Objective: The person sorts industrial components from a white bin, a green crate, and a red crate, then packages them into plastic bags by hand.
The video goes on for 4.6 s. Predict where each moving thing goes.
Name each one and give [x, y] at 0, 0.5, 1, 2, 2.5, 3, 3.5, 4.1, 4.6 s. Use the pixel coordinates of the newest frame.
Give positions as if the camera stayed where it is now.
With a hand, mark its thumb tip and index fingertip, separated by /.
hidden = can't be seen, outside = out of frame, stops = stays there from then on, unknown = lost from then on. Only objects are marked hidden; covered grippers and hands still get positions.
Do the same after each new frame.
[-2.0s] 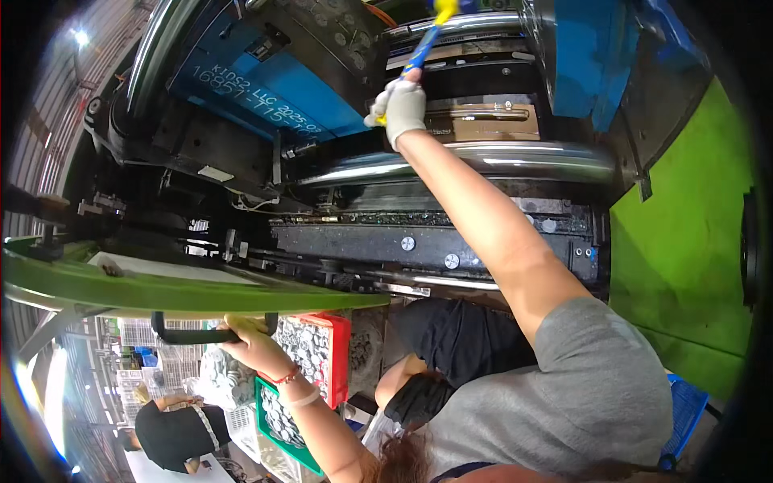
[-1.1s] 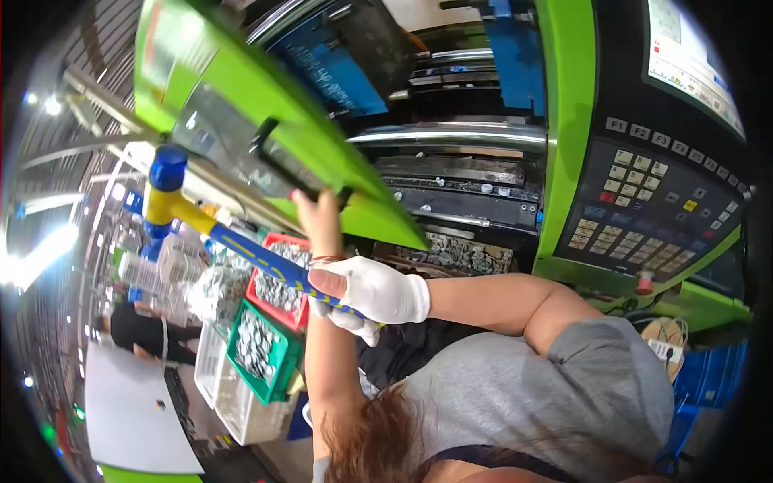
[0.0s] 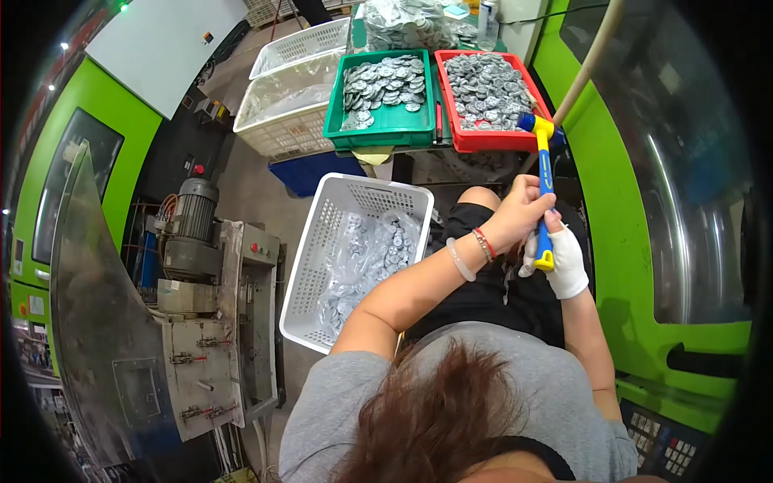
blue and yellow mallet: [545, 175] [396, 128] hidden hidden hidden hidden hidden hidden hidden
clear plastic bag: [350, 242] [350, 242] [360, 247] [345, 234] [342, 221] [434, 279] [445, 281] [436, 294] [429, 322]
handful of gray plastic wheels: hidden hidden hidden [354, 221] [386, 222] [489, 270] [466, 299] [465, 292] [500, 304]
left hand: [553, 196]/[544, 183] [390, 125]/[400, 131] [395, 244]/[396, 249] [329, 239]/[331, 237] [317, 229]/[341, 224] [342, 271]/[369, 258] [319, 283]/[332, 269] [340, 299]/[341, 267] [390, 324]/[405, 302]
right hand: [551, 212]/[536, 220] [588, 270]/[580, 275] [582, 286]/[574, 283] unknown

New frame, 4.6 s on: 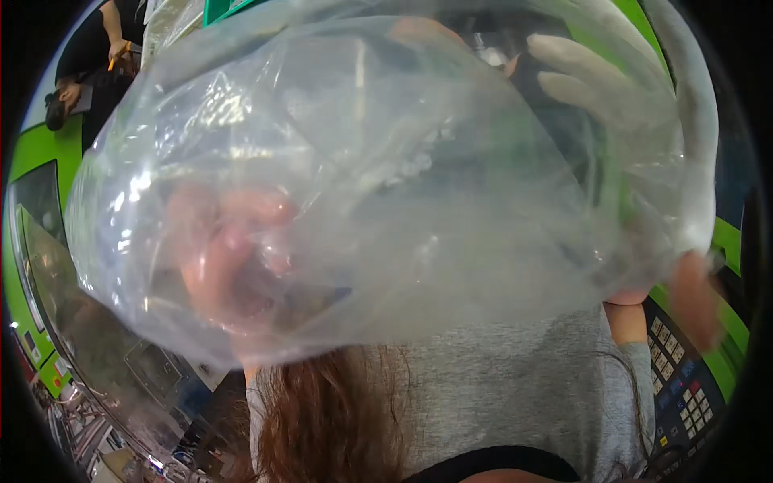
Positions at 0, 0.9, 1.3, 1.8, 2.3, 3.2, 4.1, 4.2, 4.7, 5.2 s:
clear plastic bag: [374, 193] [349, 137] [368, 148] [391, 148] [443, 123] [447, 133] [251, 97] [285, 88] [301, 104] [301, 104]
handful of gray plastic wheels: [408, 163] [391, 159] hidden hidden hidden hidden [235, 134] [256, 137] [396, 155] [472, 181]
left hand: [241, 239]/[257, 197] [403, 154]/[385, 134] [434, 145]/[416, 128] [411, 171]/[401, 135] [432, 165]/[427, 154] [380, 161]/[385, 128] [227, 126]/[236, 119] [246, 134]/[252, 134] [400, 149]/[423, 121] [482, 184]/[507, 144]
right hand: [533, 208]/[520, 61] [478, 122]/[446, 68] [462, 141]/[413, 84] [460, 148]/[418, 96] [516, 95]/[484, 54] [589, 106]/[557, 63] [251, 51]/[250, 45] [296, 63]/[294, 53] [418, 129]/[410, 103] [508, 163]/[505, 137]

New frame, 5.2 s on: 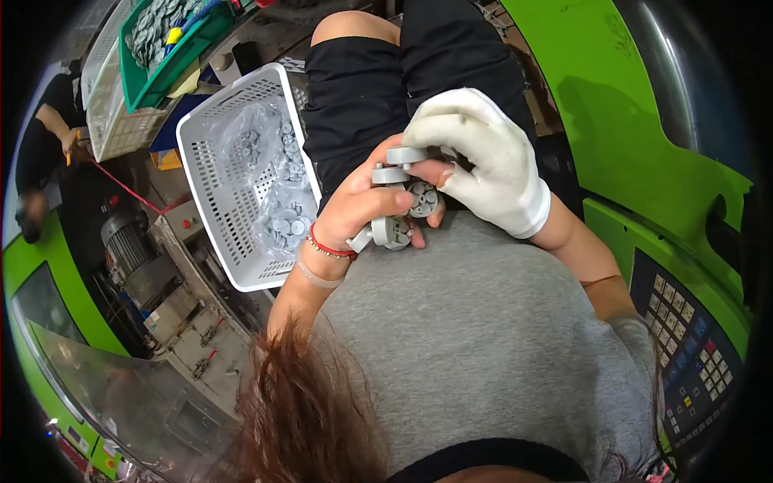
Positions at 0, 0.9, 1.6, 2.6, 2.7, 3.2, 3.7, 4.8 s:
stack of gray plastic wheels: hidden [427, 123] [489, 148] [489, 160] [486, 158] [471, 180] [469, 174] [480, 163]
left hand: [407, 203]/[432, 141] [412, 207]/[437, 162] [401, 213]/[422, 160] [409, 211]/[428, 153] [408, 211]/[428, 155] [417, 213]/[436, 137] [419, 206]/[419, 130] [411, 187]/[423, 146]
right hand: [433, 167]/[414, 145] [456, 131]/[422, 88] [470, 172]/[441, 126] [511, 131]/[454, 159] [508, 133]/[452, 158] [441, 200]/[430, 170] [446, 187]/[427, 159] [463, 188]/[445, 146]

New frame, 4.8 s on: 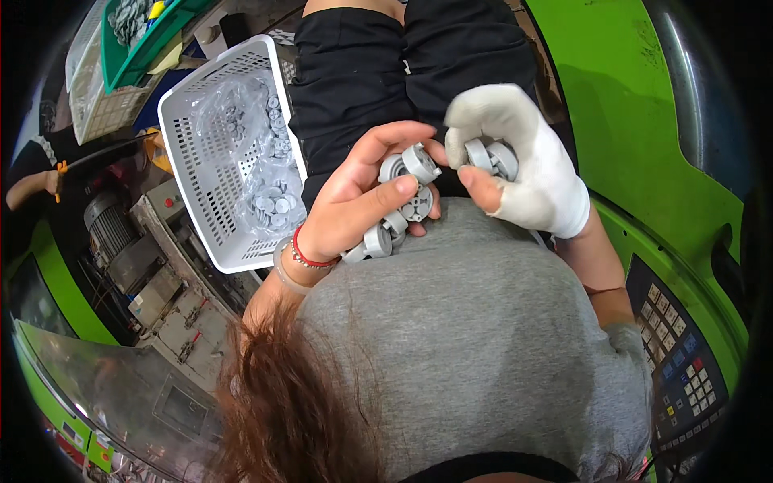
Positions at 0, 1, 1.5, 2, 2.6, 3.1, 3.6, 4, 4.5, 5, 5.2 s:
handful of gray plastic wheels: [401, 199] [402, 207] [404, 199] [419, 204] [374, 212] [391, 215] [386, 216] [370, 191] [299, 151] [302, 98] [296, 109]
stack of gray plastic wheels: [492, 159] [482, 181] [490, 160] [477, 163] [461, 166] [458, 155] [454, 157] [380, 4] hidden hidden hidden
left hand: [411, 180]/[426, 134] [426, 189]/[436, 153] [426, 204]/[415, 108] [426, 215]/[407, 85] [375, 166]/[415, 148] [385, 175]/[418, 139] [395, 180]/[409, 125] [366, 148]/[400, 140] [285, 122]/[303, 104] [281, 81]/[292, 64] [271, 87]/[292, 64]
right hand: [469, 185]/[454, 137] [458, 134]/[454, 182] [476, 173]/[458, 138] [454, 177]/[435, 166] [450, 175]/[435, 156] [437, 179]/[427, 146] [445, 122]/[424, 163] outside outside outside outside

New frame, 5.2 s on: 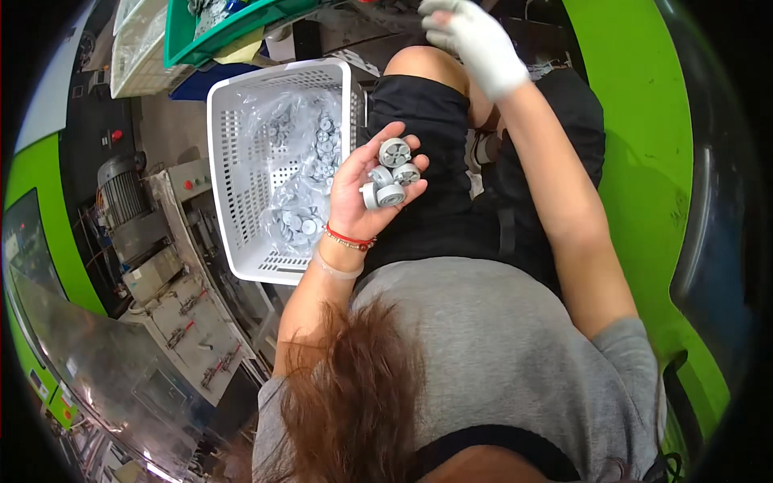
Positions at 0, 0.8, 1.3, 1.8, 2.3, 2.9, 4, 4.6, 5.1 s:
handful of gray plastic wheels: [389, 175] [431, 256] [415, 254] [427, 262] [419, 271] [400, 253] [415, 257] [405, 276] [398, 258]
stack of gray plastic wheels: hidden hidden [502, 180] [505, 224] [500, 245] [502, 218] [491, 248] [488, 256] [485, 224]
left hand: [370, 143]/[397, 128] [426, 212]/[471, 198] [393, 195]/[460, 188] [419, 220]/[468, 182] [414, 239]/[465, 215] [374, 186]/[425, 189] [404, 212]/[456, 211] [388, 227]/[462, 225] [388, 211]/[438, 186]
right hand: [431, 39]/[427, 27] [480, 228]/[478, 205] [509, 167]/[478, 162] [472, 242]/[463, 200] [461, 252]/[454, 231] [494, 181]/[479, 213] [461, 246]/[453, 224] [453, 263]/[445, 233] [477, 187]/[448, 222]

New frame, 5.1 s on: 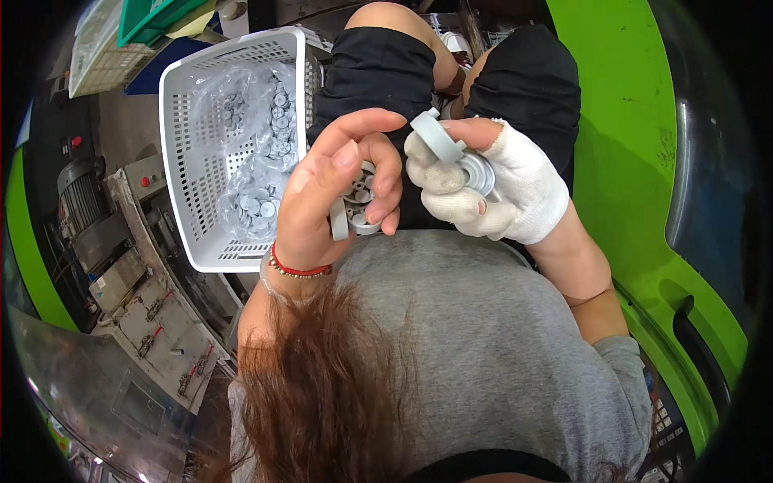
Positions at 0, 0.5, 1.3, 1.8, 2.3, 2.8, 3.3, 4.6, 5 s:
handful of gray plastic wheels: [356, 205] [361, 199] [389, 175] [345, 217] [345, 218] [367, 229] [327, 178] hidden hidden
stack of gray plastic wheels: [459, 157] [438, 167] [467, 156] [459, 173] [458, 182] [471, 155] [462, 117] hidden hidden
left hand: [337, 145]/[397, 117] [336, 153]/[386, 101] [397, 201]/[395, 135] [298, 152]/[400, 158] [317, 151]/[396, 119] [347, 165]/[387, 116] [305, 115]/[340, 106] outside outside
right hand: [444, 117]/[413, 157] [445, 200]/[411, 152] [437, 179]/[430, 148] [432, 196]/[426, 147] [421, 193]/[411, 159] [464, 133]/[426, 149] [454, 80]/[426, 94] outside outside

